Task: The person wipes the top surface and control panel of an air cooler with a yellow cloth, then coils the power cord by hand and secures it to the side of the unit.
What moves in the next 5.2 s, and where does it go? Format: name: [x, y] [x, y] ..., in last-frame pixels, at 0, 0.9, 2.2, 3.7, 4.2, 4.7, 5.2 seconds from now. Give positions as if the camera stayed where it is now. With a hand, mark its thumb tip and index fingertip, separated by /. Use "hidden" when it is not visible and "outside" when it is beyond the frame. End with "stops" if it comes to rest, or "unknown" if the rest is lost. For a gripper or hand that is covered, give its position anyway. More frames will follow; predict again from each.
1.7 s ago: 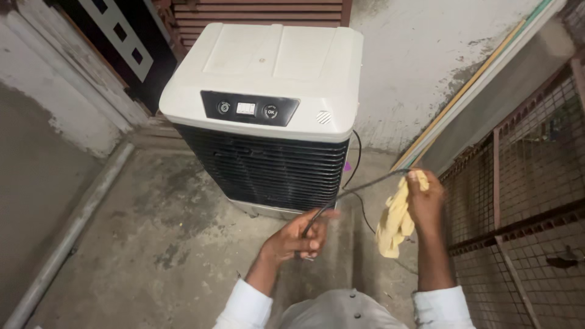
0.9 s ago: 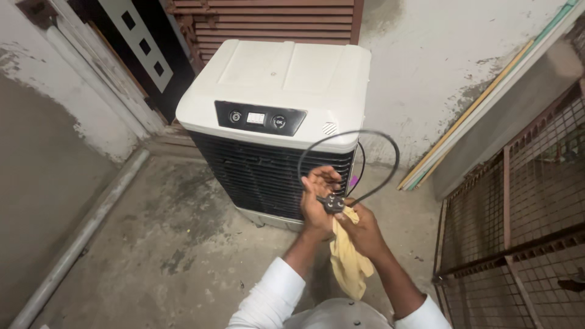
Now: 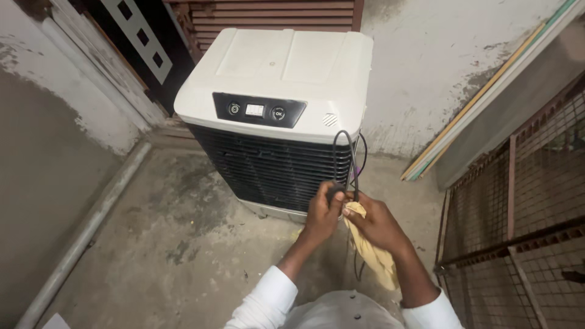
black power cord with plug: [351, 183] [334, 181] [326, 195] [341, 193] [343, 199] [320, 175] [307, 179]
yellow cloth: [373, 249] [383, 263] [364, 269] [374, 246] [377, 247] [368, 274] [398, 261]
left hand: [346, 194]/[341, 184] [297, 169]/[316, 174] [340, 200]/[345, 202] [319, 181]/[331, 191] [325, 179]/[331, 193] [284, 153]/[298, 166] [268, 163]/[282, 175]
right hand: [345, 209]/[342, 193] [355, 223]/[356, 218] [333, 235]/[336, 223] [359, 200]/[367, 172] [359, 200]/[360, 183] [338, 232]/[333, 230] [375, 211]/[378, 217]

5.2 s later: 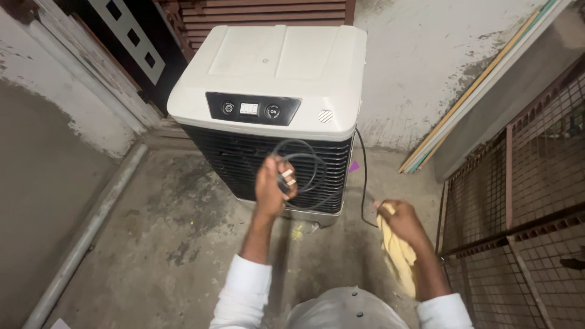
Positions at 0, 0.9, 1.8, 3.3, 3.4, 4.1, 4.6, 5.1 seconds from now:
black power cord with plug: [306, 174] [335, 184] [327, 178] [339, 197] [336, 203] [338, 186] [328, 214] [329, 200]
yellow cloth: [399, 253] [349, 245] [355, 257] [379, 258] [381, 258] [380, 255] [385, 256] [377, 249]
left hand: [266, 158]/[281, 170] [329, 193]/[339, 185] [307, 181]/[315, 189] [310, 175]/[322, 191] [321, 174]/[330, 192] [319, 164]/[317, 182] [346, 194]/[333, 196] [341, 180]/[335, 183]
right hand: [375, 204]/[379, 210] [343, 201]/[341, 188] [357, 194]/[347, 201] [359, 187]/[357, 200] [355, 193]/[345, 196] [360, 207]/[349, 188] [339, 215]/[337, 202] [355, 197]/[370, 176]

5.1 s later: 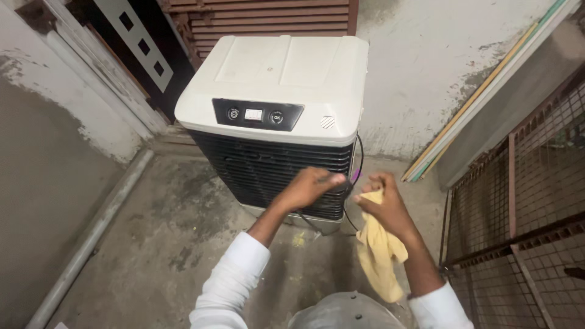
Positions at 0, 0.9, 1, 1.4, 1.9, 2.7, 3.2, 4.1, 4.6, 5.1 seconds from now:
black power cord with plug: [331, 201] [325, 212] [328, 212] [360, 217] [372, 222] [367, 198] [360, 206] [356, 177] [299, 140] [345, 200]
yellow cloth: [379, 249] [382, 233] [386, 235] [409, 254] [419, 263] [414, 255] [403, 259] [377, 249] [383, 274] [456, 245]
left hand: [343, 181]/[337, 184] [317, 178]/[320, 194] [326, 185]/[328, 196] [361, 234]/[348, 221] [377, 238]/[380, 195] [382, 200]/[357, 179] [364, 182]/[362, 179] [348, 150]/[344, 158] [268, 114]/[279, 123] [351, 176]/[344, 173]
right hand: [357, 198]/[372, 178] [390, 177]/[388, 176] [389, 178]/[396, 164] [375, 210]/[379, 170] [384, 212]/[380, 206] [384, 199]/[376, 188] [379, 195]/[370, 176] [356, 208]/[361, 175] [353, 224]/[348, 218] [376, 218]/[378, 201]

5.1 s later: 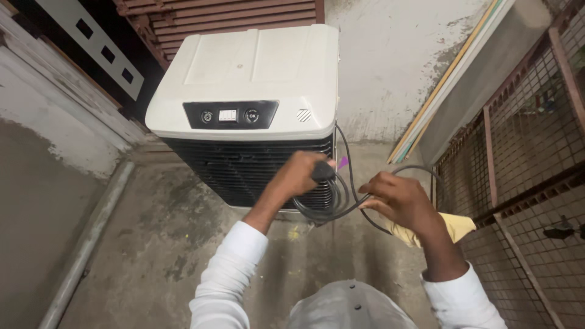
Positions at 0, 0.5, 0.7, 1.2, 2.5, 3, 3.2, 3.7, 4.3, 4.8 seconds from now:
black power cord with plug: [329, 196] [344, 213] [343, 212] [342, 208] [324, 204] [318, 205] [312, 203] [293, 182] [295, 157] [267, 141]
yellow cloth: [441, 228] [388, 222] [384, 223] [383, 227] [363, 233] [366, 231] [371, 236] [353, 240] [413, 237] [421, 220]
left hand: [333, 170]/[325, 168] [357, 196]/[365, 164] [355, 192]/[368, 165] [352, 184]/[368, 175] [351, 171]/[357, 179] [350, 182]/[357, 188] [337, 187]/[338, 196] [292, 138]/[300, 155] [282, 119]/[278, 129] [244, 106]/[253, 110]
right hand: [361, 209]/[361, 193] [363, 198]/[363, 190] [359, 194]/[358, 183] [367, 179]/[366, 162] [354, 178]/[355, 175] [365, 183]/[364, 181] [366, 185]/[370, 188] [353, 211]/[350, 212] [365, 221]/[342, 207] [350, 222]/[330, 204]

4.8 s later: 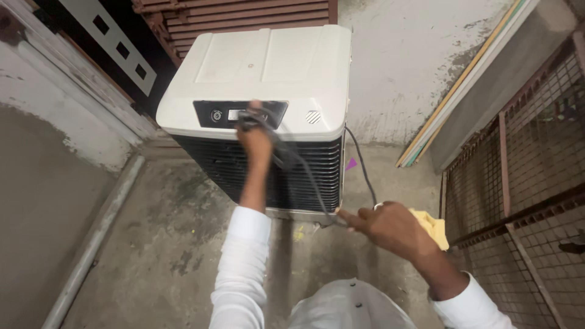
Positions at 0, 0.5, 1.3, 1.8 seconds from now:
black power cord with plug: [274, 143] [293, 165] [304, 197] [301, 194]
yellow cloth: [430, 228] [394, 195] [363, 204] [401, 208]
left hand: [253, 107]/[261, 112] [275, 129]/[276, 138] [334, 178]/[337, 179] [308, 158]/[326, 162]
right hand: [356, 228]/[337, 209] [363, 203]/[351, 199] [340, 163]/[325, 146] [334, 178]/[327, 162]

